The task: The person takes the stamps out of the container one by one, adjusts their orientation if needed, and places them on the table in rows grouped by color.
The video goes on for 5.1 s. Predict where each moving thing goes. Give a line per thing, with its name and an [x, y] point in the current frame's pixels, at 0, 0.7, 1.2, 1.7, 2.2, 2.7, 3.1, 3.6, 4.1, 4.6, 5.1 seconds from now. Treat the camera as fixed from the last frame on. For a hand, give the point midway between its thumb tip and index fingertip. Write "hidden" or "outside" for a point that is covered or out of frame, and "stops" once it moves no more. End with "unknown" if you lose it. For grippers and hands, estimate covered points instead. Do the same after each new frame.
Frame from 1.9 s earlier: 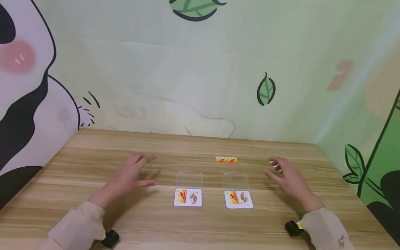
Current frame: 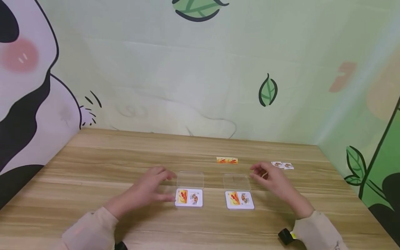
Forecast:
left hand: [176, 183] [179, 188] [179, 189] [180, 192] stops
right hand: [245, 169] [234, 173] [225, 177] [216, 181] [208, 184] [201, 185] [196, 187] [189, 188] [184, 188] stops

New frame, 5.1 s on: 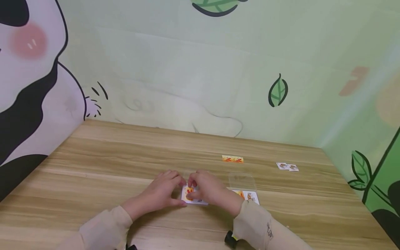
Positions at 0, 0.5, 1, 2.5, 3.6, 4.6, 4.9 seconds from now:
yellow and red stamp: [189, 193] [190, 193] [190, 193] [190, 190] [202, 163] [212, 153] [213, 154]
right hand: [187, 187] [187, 186] [187, 184] [190, 180] [205, 158] [213, 149] [214, 149]

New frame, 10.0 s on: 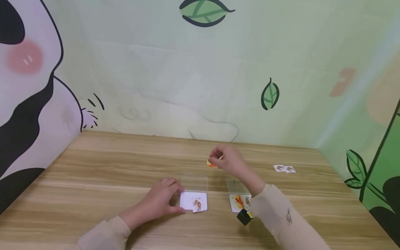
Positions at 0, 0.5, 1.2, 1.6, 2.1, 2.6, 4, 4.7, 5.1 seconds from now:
right hand: [207, 157] [204, 164] [201, 176] [200, 183] [197, 189] [195, 194] stops

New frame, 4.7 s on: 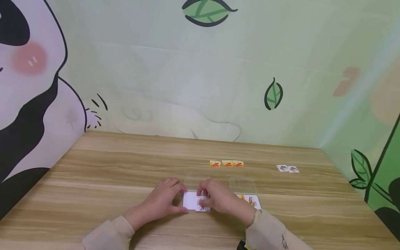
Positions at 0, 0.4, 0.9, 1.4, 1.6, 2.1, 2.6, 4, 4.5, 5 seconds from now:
white illustrated stamp: [201, 204] [201, 204] [200, 205] [204, 199] [206, 193] [213, 181] [226, 172] [254, 165] [259, 166] [265, 165]
right hand: [197, 194] [198, 193] [200, 192] [204, 188] [206, 184] [215, 174] [228, 167] [252, 160] [257, 161] [262, 162]

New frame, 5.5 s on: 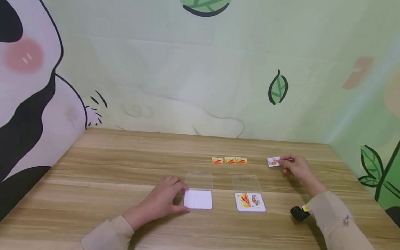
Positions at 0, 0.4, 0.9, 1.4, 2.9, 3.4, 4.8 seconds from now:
left hand: [187, 194] [187, 194] [186, 194] [186, 194] [186, 194] [186, 193] [201, 181]

